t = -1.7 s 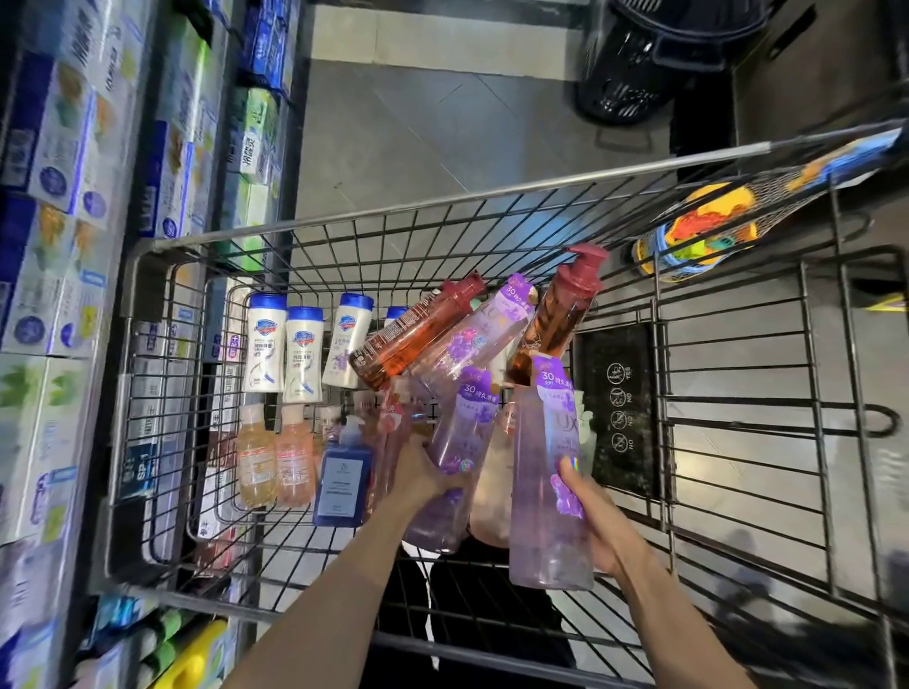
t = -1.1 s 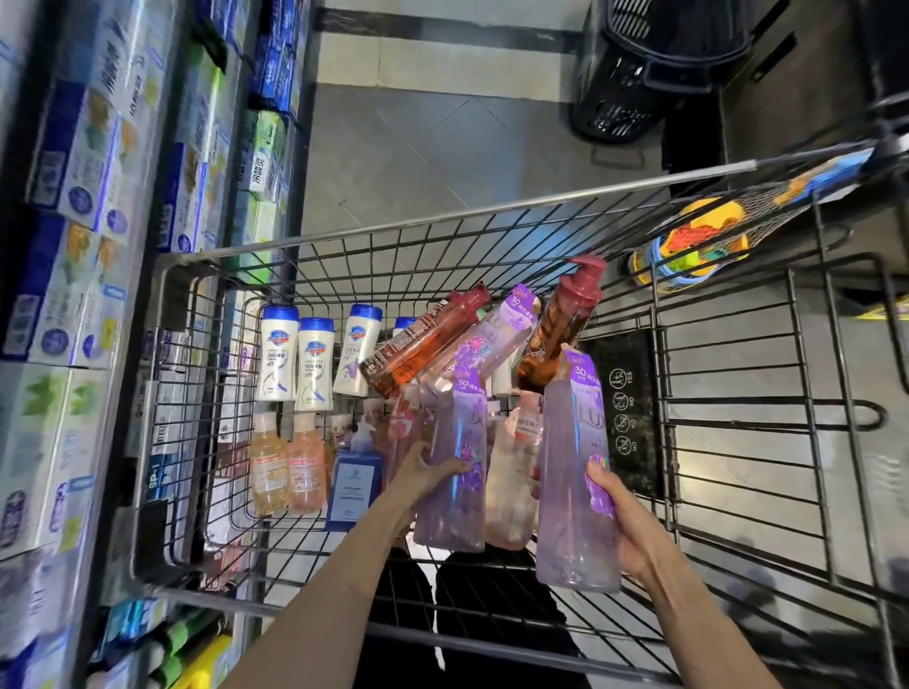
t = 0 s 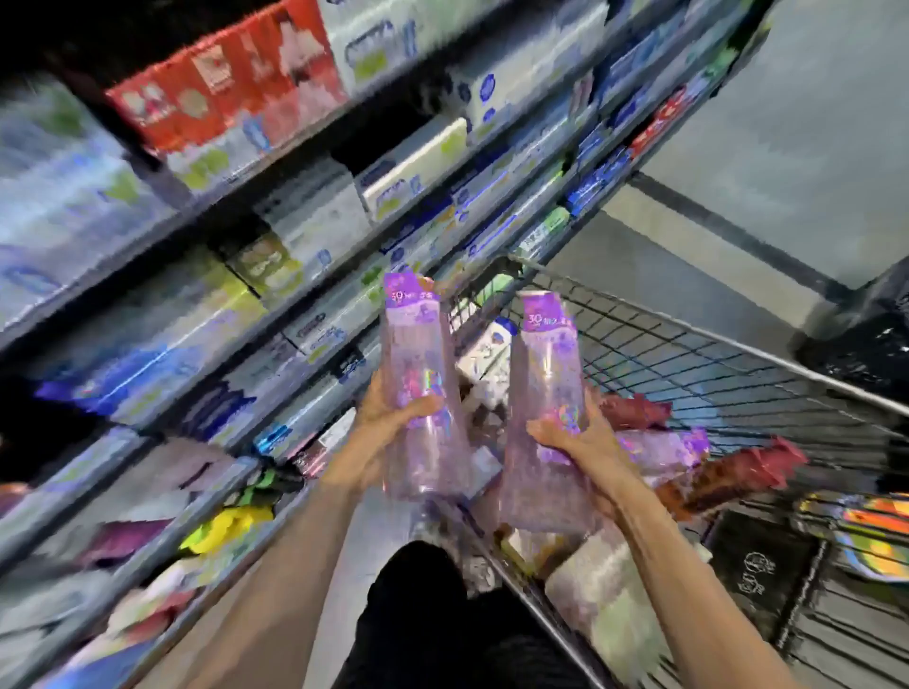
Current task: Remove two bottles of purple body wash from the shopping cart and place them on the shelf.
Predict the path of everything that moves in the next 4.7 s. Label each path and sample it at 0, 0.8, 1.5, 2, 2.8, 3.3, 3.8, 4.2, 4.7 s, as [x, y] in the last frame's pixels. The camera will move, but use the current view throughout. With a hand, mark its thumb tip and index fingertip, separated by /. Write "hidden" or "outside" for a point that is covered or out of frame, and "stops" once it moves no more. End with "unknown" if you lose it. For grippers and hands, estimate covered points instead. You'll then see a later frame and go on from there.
purple LUX body wash bottle: [422, 391] outside outside outside outside outside outside outside outside
purple LUX body wash bottle: [547, 419] [133, 668] outside outside [44, 681] outside outside outside outside
left hand: [442, 411]/[423, 367] outside outside outside outside outside outside outside outside
right hand: [526, 431]/[544, 391] outside/[117, 637] outside outside outside/[47, 660] outside outside outside/[22, 680] outside/[22, 659]

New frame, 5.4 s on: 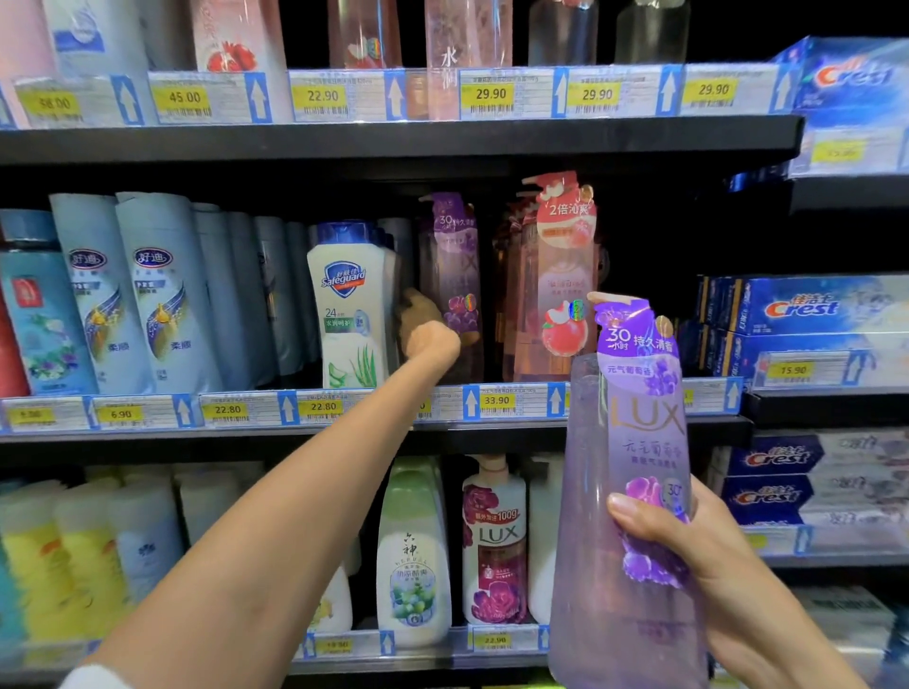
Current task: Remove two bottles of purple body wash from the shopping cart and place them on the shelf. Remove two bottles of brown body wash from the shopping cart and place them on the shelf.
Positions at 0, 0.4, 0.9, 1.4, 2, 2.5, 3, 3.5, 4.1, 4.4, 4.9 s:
purple LUX body wash bottle: [629, 504] [631, 502] [634, 393] [474, 205] [449, 287] [453, 289] [455, 288] [453, 286] [461, 280] stops
left hand: [477, 333]/[418, 312] [468, 329]/[431, 309] [453, 397]/[461, 368] [415, 439]/[432, 410] [415, 441]/[436, 411] [414, 441]/[436, 410] [415, 436]/[436, 410] [412, 435]/[429, 412] [413, 384]/[417, 368] [491, 428]/[487, 398] outside
right hand: [621, 548]/[591, 478] [621, 551]/[594, 478] [600, 451]/[607, 397] [427, 282]/[476, 219] [413, 319]/[471, 301] [432, 320]/[474, 305] [435, 319]/[481, 293] [455, 328]/[479, 286] [586, 393]/[572, 379] [852, 444]/[786, 419] unknown

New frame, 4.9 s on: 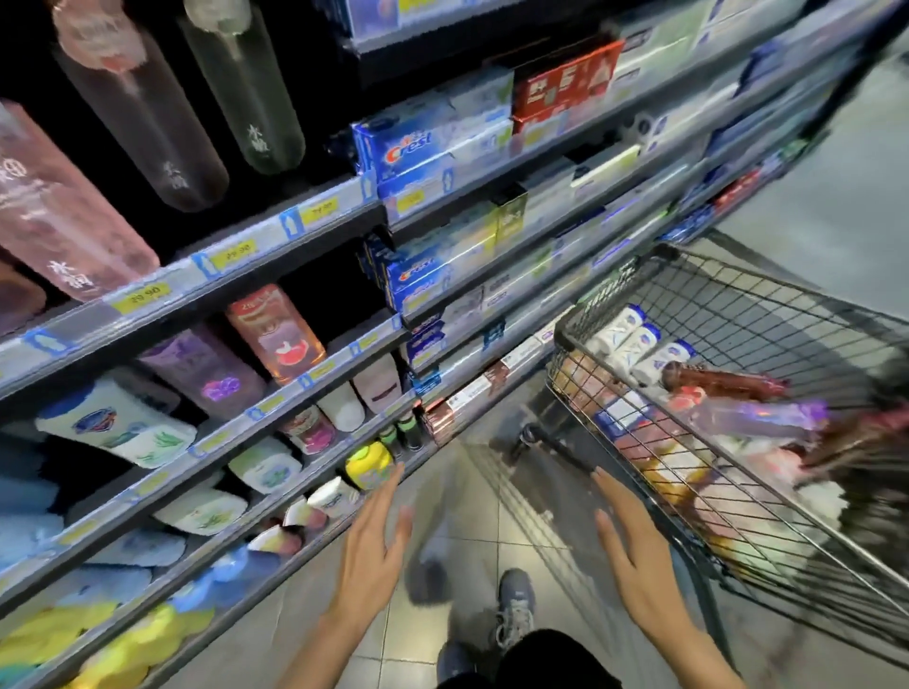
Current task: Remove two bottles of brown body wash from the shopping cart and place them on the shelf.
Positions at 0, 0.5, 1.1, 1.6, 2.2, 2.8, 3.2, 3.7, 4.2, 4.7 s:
brown pump body wash bottle: [721, 384] [721, 384] [721, 384] [721, 384] [744, 382] [721, 374] [723, 366] [727, 358] [676, 356] [510, 417]
brown pump body wash bottle: [852, 438] [852, 438] [852, 438] [852, 438] [853, 432] [842, 454] [873, 437] [823, 399] [768, 374] [599, 400]
left hand: [413, 503]/[407, 461] [648, 413]/[642, 387] [723, 371]/[739, 346] [734, 355]/[722, 344] [750, 399]/[734, 380] [748, 381]/[737, 375] [760, 357]/[731, 377] [766, 348]/[731, 364] [707, 346]/[691, 349] [536, 401]/[517, 397]
right hand: [593, 513]/[589, 472] [800, 454]/[786, 426] [842, 399]/[826, 386] [799, 400]/[792, 398] [844, 434]/[855, 446] [816, 431]/[850, 467] [836, 405]/[875, 432] [833, 368]/[806, 387] [766, 361]/[755, 356] [598, 405]/[571, 390]

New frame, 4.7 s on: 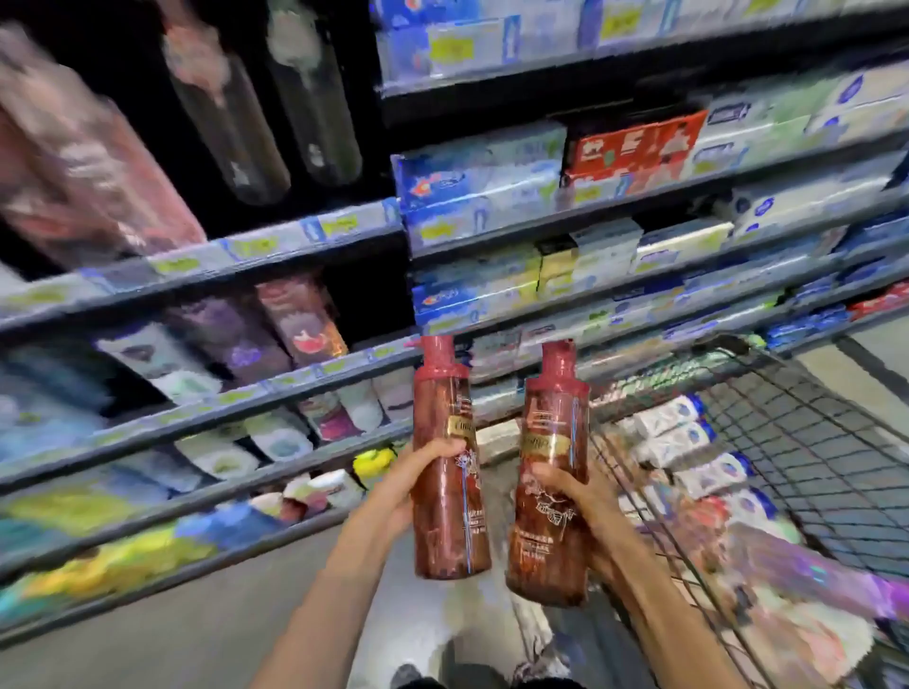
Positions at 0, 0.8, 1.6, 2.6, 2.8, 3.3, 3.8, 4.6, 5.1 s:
brown pump body wash bottle: [449, 465] [313, 462] [349, 441] [340, 444] [339, 440] [343, 434] [346, 430] [344, 303] [373, 286]
brown pump body wash bottle: [551, 479] [411, 444] [411, 400] [357, 271] [354, 267] [356, 258] [352, 256] hidden hidden
left hand: [469, 457]/[468, 447] [333, 460]/[329, 427] [367, 451]/[358, 424] [358, 444]/[348, 428] [357, 440]/[347, 424] [360, 435]/[351, 412] [361, 433]/[353, 403] [375, 326]/[341, 307] [401, 309]/[368, 286]
right hand: [529, 483]/[529, 459] [373, 463]/[394, 424] [392, 417]/[391, 394] [331, 272]/[374, 251] [329, 293]/[366, 248] [349, 285]/[382, 252] [350, 282]/[379, 248] [399, 359]/[395, 343] [405, 355]/[401, 338]

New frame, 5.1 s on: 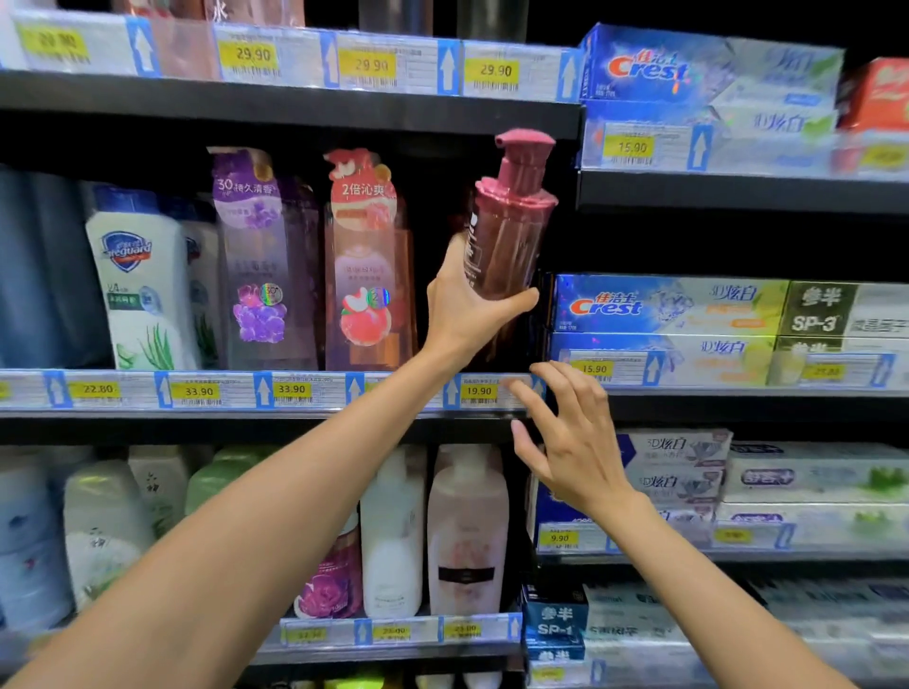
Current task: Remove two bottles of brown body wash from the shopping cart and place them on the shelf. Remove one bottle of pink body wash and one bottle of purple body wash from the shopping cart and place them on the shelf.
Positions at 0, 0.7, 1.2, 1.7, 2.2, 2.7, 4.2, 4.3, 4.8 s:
brown pump body wash bottle: [500, 253] [488, 274] [478, 271] [477, 273] [482, 271] [481, 273] hidden hidden hidden
left hand: [538, 290]/[493, 246] [525, 329]/[453, 289] [499, 324]/[438, 285] [499, 332]/[449, 302] [494, 335]/[460, 331] [479, 362]/[482, 339] unknown
right hand: [517, 412]/[518, 373] [522, 415]/[519, 370] [523, 414]/[517, 369] [524, 416]/[518, 370] [524, 418]/[517, 372] [579, 408]/[576, 358] unknown

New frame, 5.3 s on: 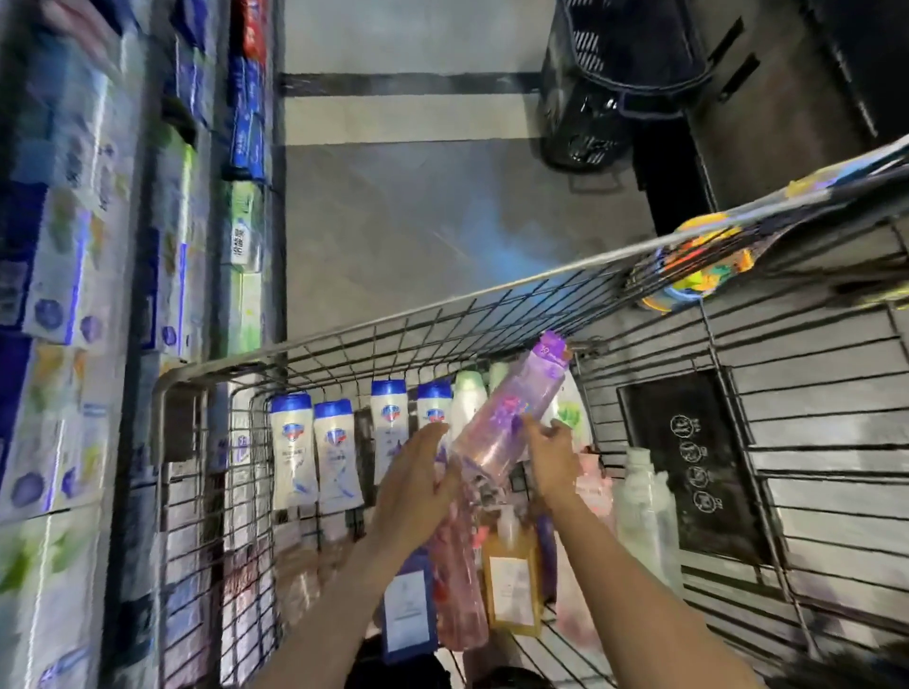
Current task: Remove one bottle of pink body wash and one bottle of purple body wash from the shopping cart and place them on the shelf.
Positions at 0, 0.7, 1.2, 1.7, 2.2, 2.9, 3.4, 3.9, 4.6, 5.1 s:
purple LUX body wash bottle: [511, 409] [551, 407] [584, 531] [589, 553] [593, 564] [551, 589] [489, 589] outside outside hidden
pink LUX body wash bottle: [457, 568] [457, 568] [460, 561] [491, 550] [482, 547] [391, 546] [305, 654] outside hidden hidden
left hand: [458, 458]/[447, 418] [448, 532]/[419, 508] [480, 547]/[440, 501] [518, 557]/[486, 516] [499, 563]/[480, 528] [394, 518]/[404, 533] [331, 629]/[308, 578] outside unknown
right hand: [520, 415]/[533, 425] [537, 384]/[535, 389] [557, 529]/[573, 494] [568, 555]/[582, 516] [574, 567]/[586, 531] [519, 603]/[534, 542] [452, 643]/[449, 558] outside unknown

